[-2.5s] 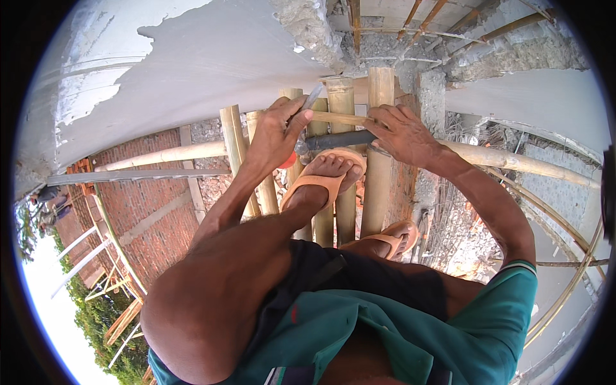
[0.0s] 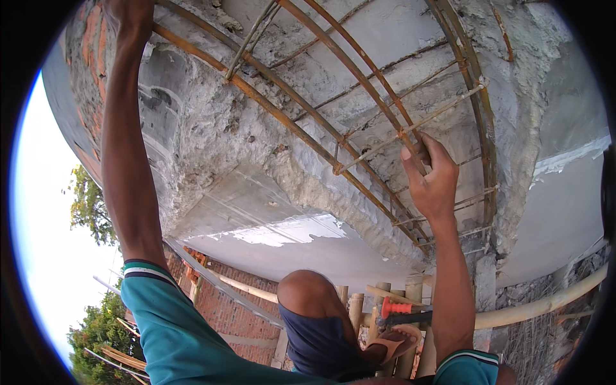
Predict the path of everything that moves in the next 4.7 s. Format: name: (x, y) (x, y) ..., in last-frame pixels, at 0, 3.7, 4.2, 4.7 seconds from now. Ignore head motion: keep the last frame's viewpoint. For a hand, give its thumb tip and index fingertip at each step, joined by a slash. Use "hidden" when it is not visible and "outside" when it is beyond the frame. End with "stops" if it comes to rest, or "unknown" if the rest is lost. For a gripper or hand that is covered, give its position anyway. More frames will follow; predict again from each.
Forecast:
right hand: (403, 155)/(418, 134) (427, 48)/(404, 43) (434, 37)/(425, 37) (415, 64)/(416, 49)

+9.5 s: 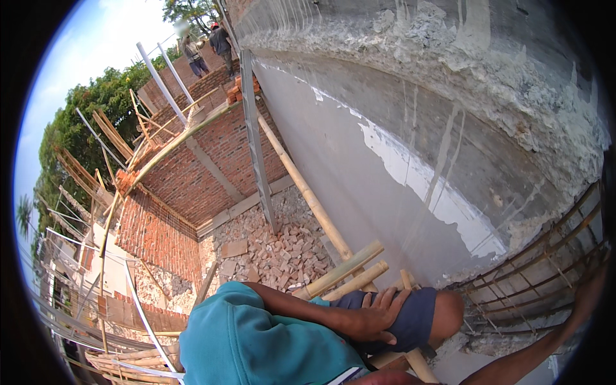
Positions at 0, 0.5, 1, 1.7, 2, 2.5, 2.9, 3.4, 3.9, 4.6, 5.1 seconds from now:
left hand: (391, 341)/(406, 291) (391, 342)/(405, 290) (388, 342)/(403, 289) (549, 284)/(559, 218) (572, 243)/(580, 200) (568, 218)/(574, 179) (565, 217)/(573, 181) (569, 229)/(576, 199) (565, 233)/(574, 199) (564, 223)/(573, 194) (555, 227)/(571, 198)

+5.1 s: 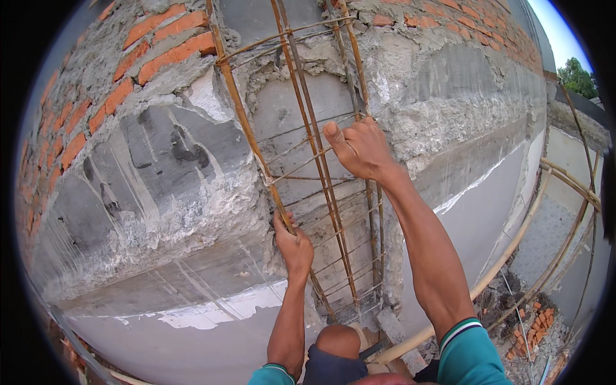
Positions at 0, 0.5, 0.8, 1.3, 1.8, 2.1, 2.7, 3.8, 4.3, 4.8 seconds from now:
left hand: (294, 229)/(282, 207) (296, 231)/(286, 209) (301, 231)/(287, 206) (302, 238)/(283, 213) (215, 82)/(206, 83) (232, 52)/(230, 70) (225, 49)/(231, 62) (269, 203)/(299, 190) (324, 202)/(335, 194) (318, 145)/(334, 157)
right hand: (319, 133)/(349, 156) (308, 174)/(348, 157) (325, 163)/(349, 152) (332, 170)/(346, 158) (326, 171)/(342, 160) (323, 172)/(340, 155) (290, 65)/(291, 89) (298, 56)/(307, 83) (297, 60)/(306, 83) (290, 56)/(287, 74)

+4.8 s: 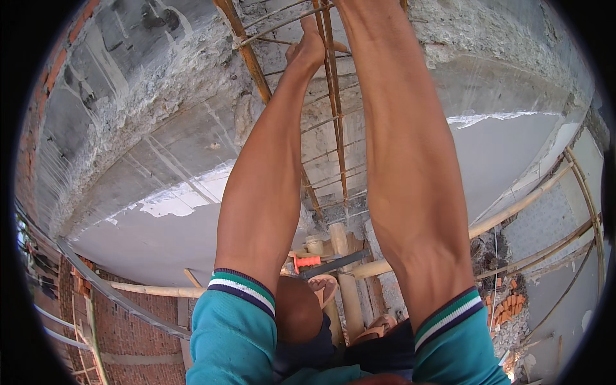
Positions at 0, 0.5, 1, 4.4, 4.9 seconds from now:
left hand: (321, 13)/(341, 30) (293, 13)/(314, 35) (325, 50)/(314, 51) unknown

